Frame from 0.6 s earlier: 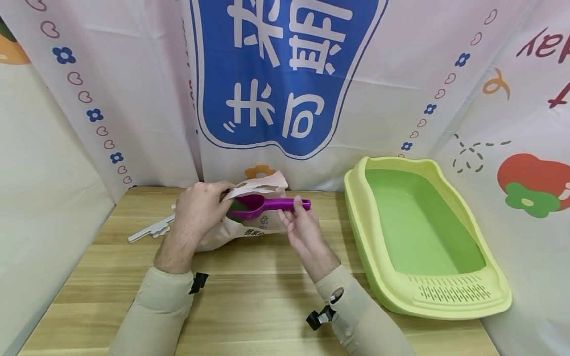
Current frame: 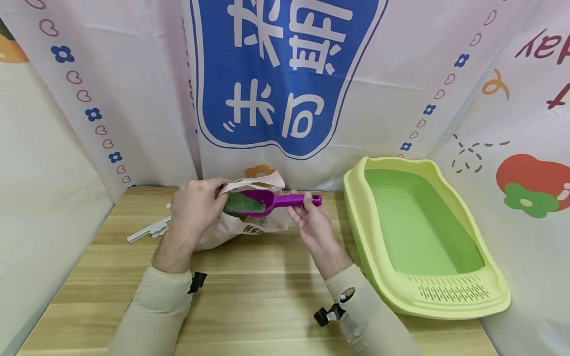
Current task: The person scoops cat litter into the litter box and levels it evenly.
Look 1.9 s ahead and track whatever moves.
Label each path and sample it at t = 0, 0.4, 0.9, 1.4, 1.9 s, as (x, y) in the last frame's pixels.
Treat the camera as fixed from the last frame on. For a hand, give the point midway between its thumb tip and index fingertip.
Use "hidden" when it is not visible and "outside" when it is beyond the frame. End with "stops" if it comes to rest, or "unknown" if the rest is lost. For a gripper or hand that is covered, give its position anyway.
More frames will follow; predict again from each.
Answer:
left hand: (220, 187) (219, 187) (218, 183) (213, 179) (212, 178)
right hand: (297, 192) (305, 192) (316, 191) (326, 190) (341, 186)

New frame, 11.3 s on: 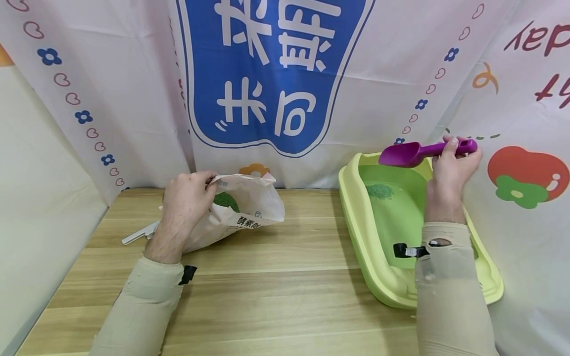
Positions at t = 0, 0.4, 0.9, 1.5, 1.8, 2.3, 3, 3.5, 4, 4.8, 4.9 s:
left hand: (209, 180) (209, 180) (209, 181) (210, 181) (210, 181) (213, 180) (217, 184) (221, 187) (223, 191) (227, 195) (227, 195)
right hand: (448, 139) (438, 129) (416, 124) (381, 130) (365, 133) (342, 142) (315, 160) (301, 173) (291, 182) (276, 193) (275, 193)

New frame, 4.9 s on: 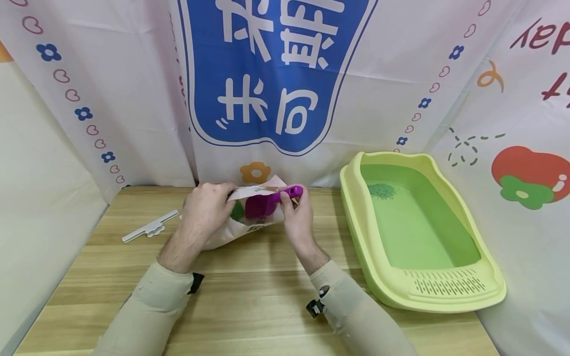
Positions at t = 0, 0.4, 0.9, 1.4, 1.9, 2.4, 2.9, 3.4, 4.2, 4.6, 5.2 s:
left hand: (228, 193) (229, 192) (230, 193) (231, 193) (231, 193) (229, 192) (225, 190) (224, 190) (222, 188) (222, 188) (217, 185)
right hand: (276, 192) (270, 196) (261, 206) (260, 206) (263, 201) (273, 197) (284, 191) (293, 187) (304, 181) (308, 180) (316, 178)

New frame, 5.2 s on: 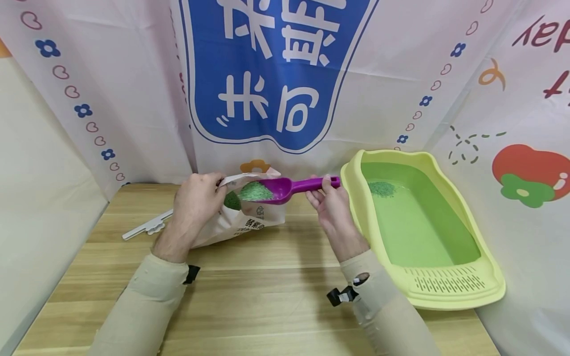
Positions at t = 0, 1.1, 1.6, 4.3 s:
right hand: (317, 176) (344, 164) (365, 155) (465, 176)

